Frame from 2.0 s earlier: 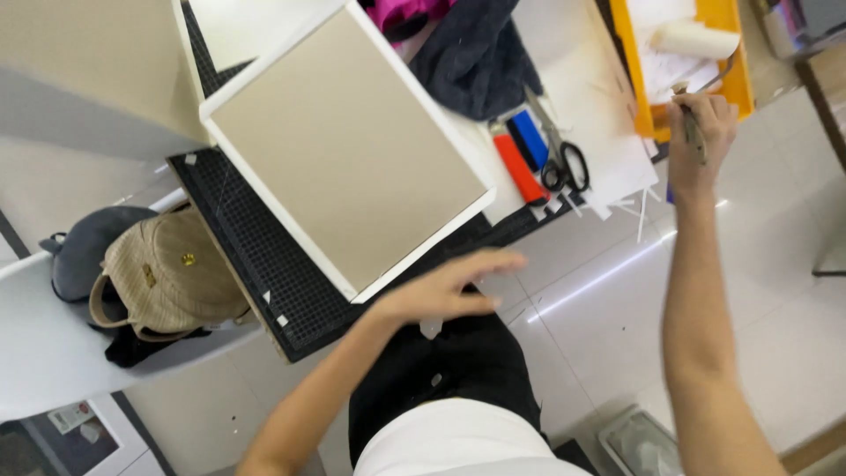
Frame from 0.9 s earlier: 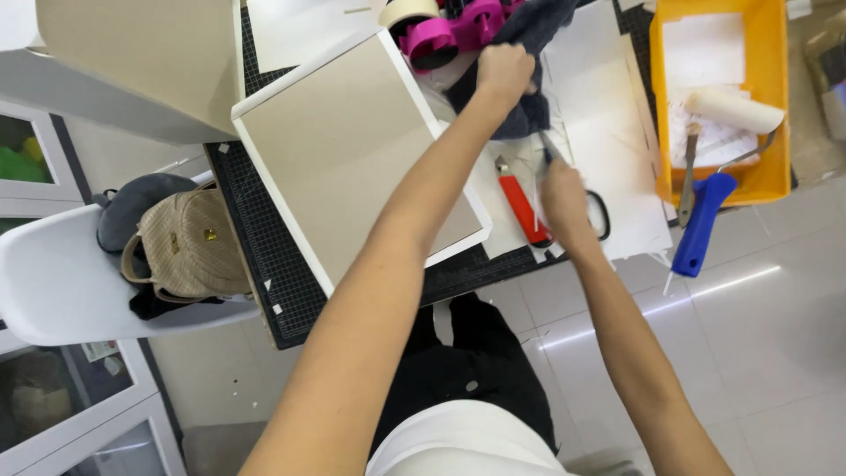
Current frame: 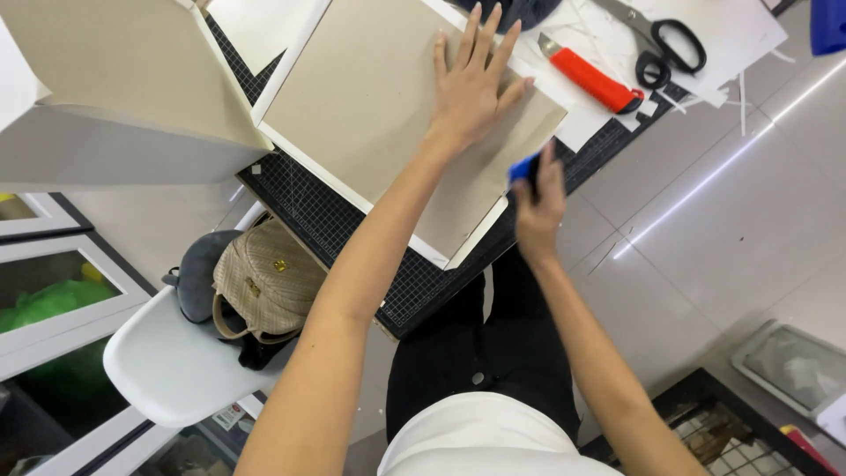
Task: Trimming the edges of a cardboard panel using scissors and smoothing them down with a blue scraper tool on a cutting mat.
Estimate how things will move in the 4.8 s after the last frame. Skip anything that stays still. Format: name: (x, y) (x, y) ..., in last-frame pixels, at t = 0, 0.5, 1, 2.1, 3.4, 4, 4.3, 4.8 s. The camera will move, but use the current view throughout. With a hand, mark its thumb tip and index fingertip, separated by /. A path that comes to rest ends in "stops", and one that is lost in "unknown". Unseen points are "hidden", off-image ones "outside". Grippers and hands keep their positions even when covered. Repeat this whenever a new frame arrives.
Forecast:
blue scraper with black felt edge: (525, 172) (556, 132) (610, 76) (477, 242) (469, 240) (447, 254) (484, 228) (530, 172)
left hand: (534, 78)/(519, 22) (534, 79)/(519, 28) (534, 75)/(523, 27) (505, 194)/(489, 189) (519, 111)/(520, 69) (516, 112)/(519, 70) (518, 111)/(521, 63) (493, 107)/(495, 67)
right hand: (518, 178)/(550, 146) (552, 136)/(585, 111) (599, 76)/(642, 44) (465, 242)/(488, 227) (460, 243)/(477, 225) (444, 256)/(456, 248) (477, 225)/(501, 220) (529, 173)/(551, 169)

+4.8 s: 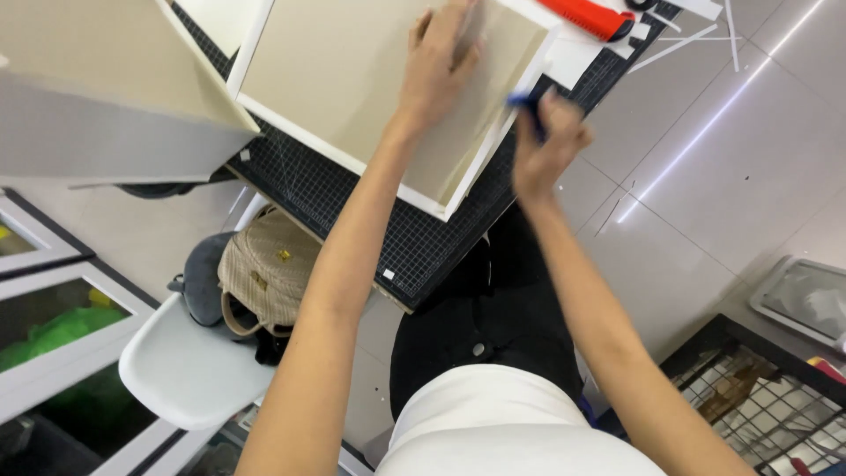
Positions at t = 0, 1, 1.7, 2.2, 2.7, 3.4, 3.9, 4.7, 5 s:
white-edged cardboard panel: (387, 73) (389, 82) (386, 70) (398, 66) (397, 96) (397, 121) (390, 114) stops
blue scraper with black felt edge: (526, 108) (503, 158) (562, 117) (548, 126) (565, 34) outside outside (510, 7) outside
left hand: (479, 44)/outside (435, 217)/(429, 213) (358, 229)/(352, 245) (328, 177)/(280, 127) (512, 98)/(489, 64) (509, 3)/outside (461, 32)/outside outside (521, 38)/outside
right hand: (525, 109)/(548, 99) (492, 160)/(516, 145) (567, 97)/(565, 93) (570, 73)/(536, 70) (558, 19)/outside outside outside (516, 7)/outside outside

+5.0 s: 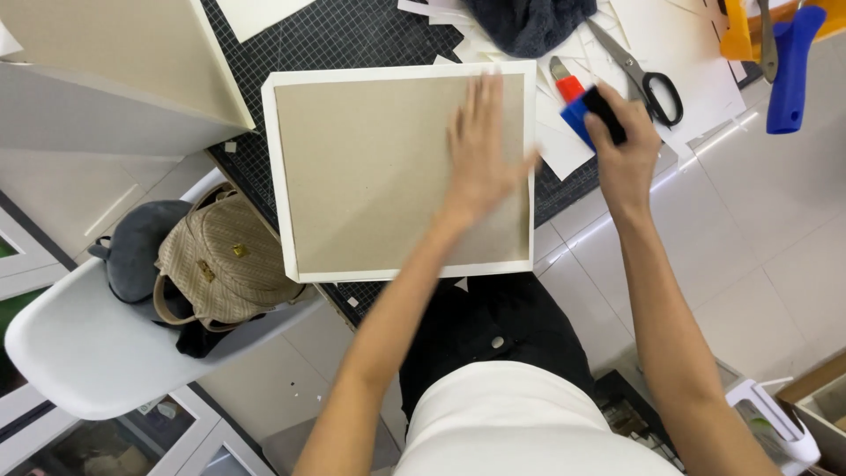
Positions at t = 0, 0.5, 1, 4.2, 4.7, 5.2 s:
blue scraper with black felt edge: (591, 116) (537, 154) (545, 167) (568, 184) (561, 125) (543, 89)
left hand: (541, 148)/(496, 76) (539, 208)/(498, 121) (525, 204)/(492, 116) unknown
right hand: (589, 115)/(602, 84) (542, 159)/(547, 140) (540, 169)/(550, 141) (555, 191)/(579, 173) (553, 113)/(581, 85) unknown

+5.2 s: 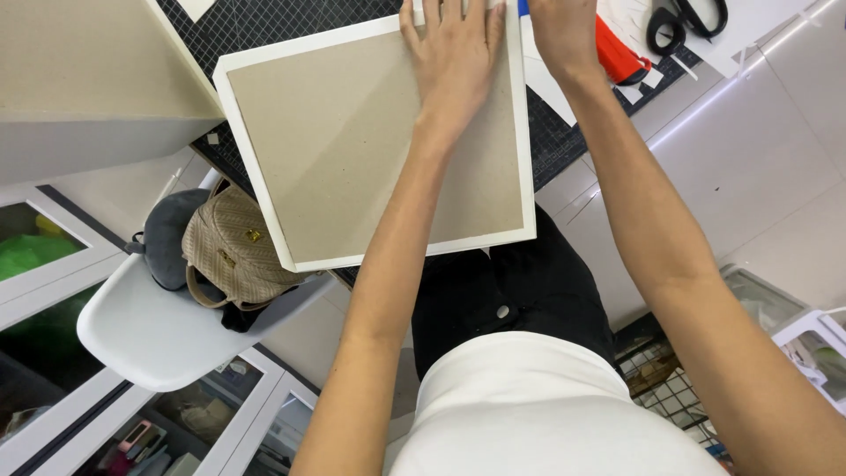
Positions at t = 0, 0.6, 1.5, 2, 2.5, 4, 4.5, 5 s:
blue scraper with black felt edge: (526, 25) outside outside outside outside (544, 226) (560, 242) outside
left hand: (498, 6)/outside (495, 2)/outside (504, 4)/outside (502, 3)/outside (503, 2)/outside (495, 16)/outside (489, 14)/(460, 1) (459, 21)/outside

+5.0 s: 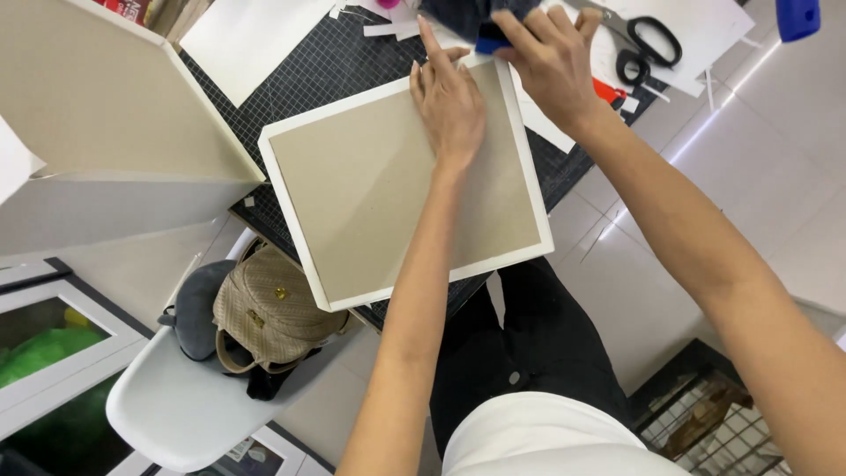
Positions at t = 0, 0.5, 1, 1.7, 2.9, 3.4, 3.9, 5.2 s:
white-edged cardboard panel: (407, 182) (376, 197) (417, 166) (416, 193) (419, 177) stops
blue scraper with black felt edge: (492, 40) (540, 306) (538, 216) (560, 5) (565, 236) (535, 137) outside (558, 93)
left hand: (461, 74)/(421, 23) (344, 66)/(327, 88) (337, 172)/(315, 179) (493, 240)/(500, 260) (486, 78)/(460, 46) (486, 78)/(465, 44) (485, 74)/(463, 39) (481, 78)/(448, 45)
right hand: (495, 44)/(499, 23) (513, 287)/(497, 304) (513, 207)/(504, 204) outside (560, 239)/(547, 210) (528, 144)/(534, 116) outside (558, 95)/(562, 61)

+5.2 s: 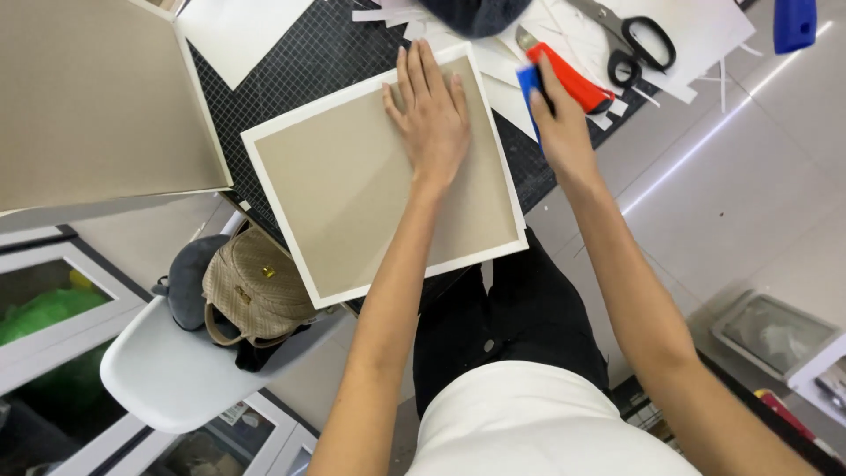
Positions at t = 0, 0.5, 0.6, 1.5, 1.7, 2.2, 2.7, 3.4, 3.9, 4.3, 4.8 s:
blue scraper with black felt edge: (533, 95) (535, 250) (560, 246) (501, 46) (471, 43) (450, 68) (492, 83) (493, 198) (501, 228) (515, 210) (465, 81)
left hand: (454, 76)/(421, 42) (455, 73)/(421, 40) (455, 74)/(422, 42) (485, 86)/(429, 41) (485, 90)/(429, 41) (451, 106)/(432, 41) (445, 45)/(443, 48) (444, 43)/(446, 38) unknown
right hand: (531, 98)/(539, 63) (543, 246)/(555, 217) (548, 250)/(570, 222) (511, 67)/(501, 22) (473, 46)/(464, 10) (459, 65)/(452, 27) (489, 92)/(484, 61) (505, 196)/(501, 169) (510, 228)/(508, 201) (523, 214)/(520, 194) (464, 81)/(465, 62)

